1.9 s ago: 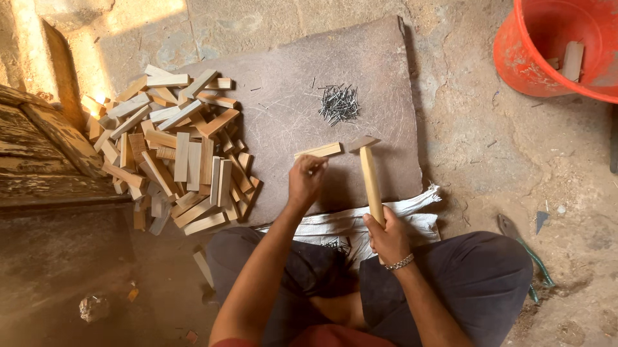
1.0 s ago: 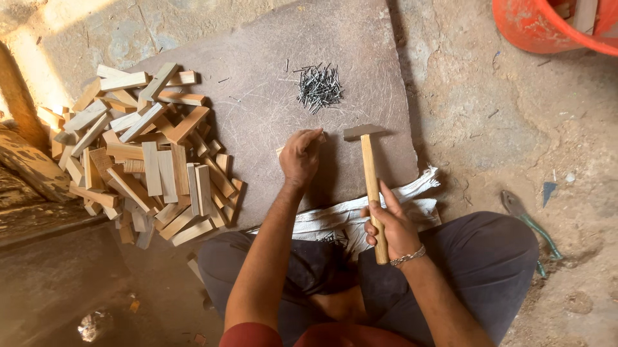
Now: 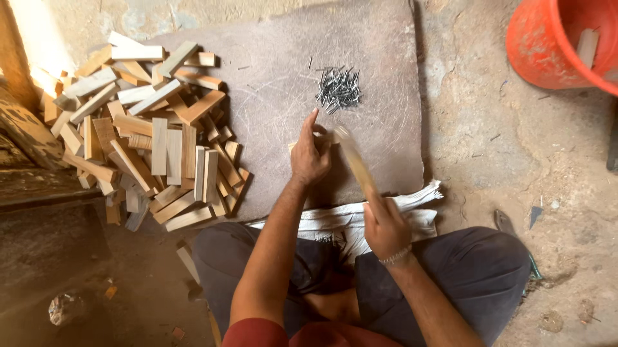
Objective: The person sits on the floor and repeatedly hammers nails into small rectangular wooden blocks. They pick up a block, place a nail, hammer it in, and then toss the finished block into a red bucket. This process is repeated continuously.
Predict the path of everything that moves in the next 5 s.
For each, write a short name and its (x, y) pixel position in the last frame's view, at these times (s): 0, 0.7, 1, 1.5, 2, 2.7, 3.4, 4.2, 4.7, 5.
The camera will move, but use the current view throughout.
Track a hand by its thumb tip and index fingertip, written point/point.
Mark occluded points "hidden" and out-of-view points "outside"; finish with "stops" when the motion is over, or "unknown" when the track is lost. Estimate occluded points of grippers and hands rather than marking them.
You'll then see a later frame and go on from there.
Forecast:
wooden-handled hammer: (361, 173) (394, 194) (394, 190) (391, 188) (371, 191) (384, 199) (383, 174) (362, 166) (386, 184) (389, 179)
pale wooden block: (312, 143) (315, 159) (317, 152) (324, 144) (324, 144) (316, 142) (317, 138) (317, 141) (318, 129) (403, 64)
left hand: (324, 143)/(313, 109) (302, 147)/(285, 150) (320, 156)/(314, 147) (329, 114)/(324, 113) (315, 125)/(310, 120) (333, 127)/(333, 123) (339, 130)/(335, 118) (331, 134)/(315, 105) (314, 144)/(317, 127) (414, 89)/(408, 84)
right hand: (367, 203)/(372, 187) (385, 218)/(402, 190) (383, 216)/(400, 190) (383, 216)/(398, 189) (370, 220)/(379, 190) (380, 229)/(391, 199) (381, 218)/(394, 189) (368, 199)/(375, 173) (383, 207)/(392, 185) (385, 198)/(392, 176)

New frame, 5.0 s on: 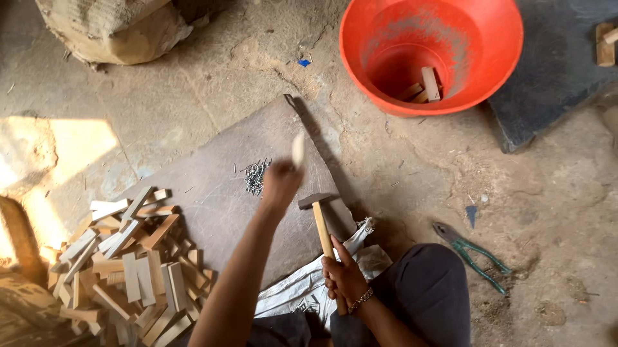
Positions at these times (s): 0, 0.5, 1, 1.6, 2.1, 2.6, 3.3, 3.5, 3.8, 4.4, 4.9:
wooden-handled hammer: (325, 241) (326, 247) (326, 242) (326, 245) (328, 245) (328, 244) (307, 248) (305, 251) (313, 251) stops
pale wooden block: (298, 151) (416, 91) stops
orange-brown wooden block: (157, 210) (157, 210) (149, 203) (223, 229) (259, 230) (254, 234) stops
left hand: (304, 168)/(303, 164) (281, 217)/(278, 206) (173, 216)/(169, 203) (214, 229)/(214, 213) (271, 226)/(263, 212) (253, 187)/(250, 188) (248, 233)/(243, 236) (255, 249)/(249, 251) (262, 251)/(262, 247) (261, 228)/(263, 226) (263, 222)/(264, 220)
right hand: (324, 259)/(330, 237) (325, 263)/(331, 239) (325, 261)/(331, 237) (323, 263)/(330, 239) (325, 264)/(332, 238) (325, 264)/(333, 239) (314, 277)/(316, 247) (310, 277)/(311, 246) (314, 278)/(318, 246) stops

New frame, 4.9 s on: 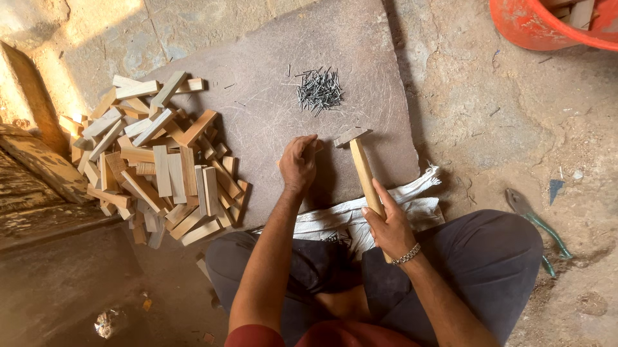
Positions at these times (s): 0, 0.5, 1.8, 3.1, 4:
wooden-handled hammer: (368, 186) (368, 184) (353, 176) (385, 179) (388, 174)
orange-brown wooden block: (304, 152) (301, 155) (302, 154) (317, 153) (317, 153)
left hand: (314, 141)/(315, 139) (317, 143)/(316, 138) (311, 148)/(297, 121) (311, 125)/(298, 122) (317, 107)/(312, 112)
right hand: (363, 211)/(374, 179) (364, 212)/(376, 181) (361, 214)/(365, 182) (381, 208)/(393, 176) (383, 204)/(394, 173)

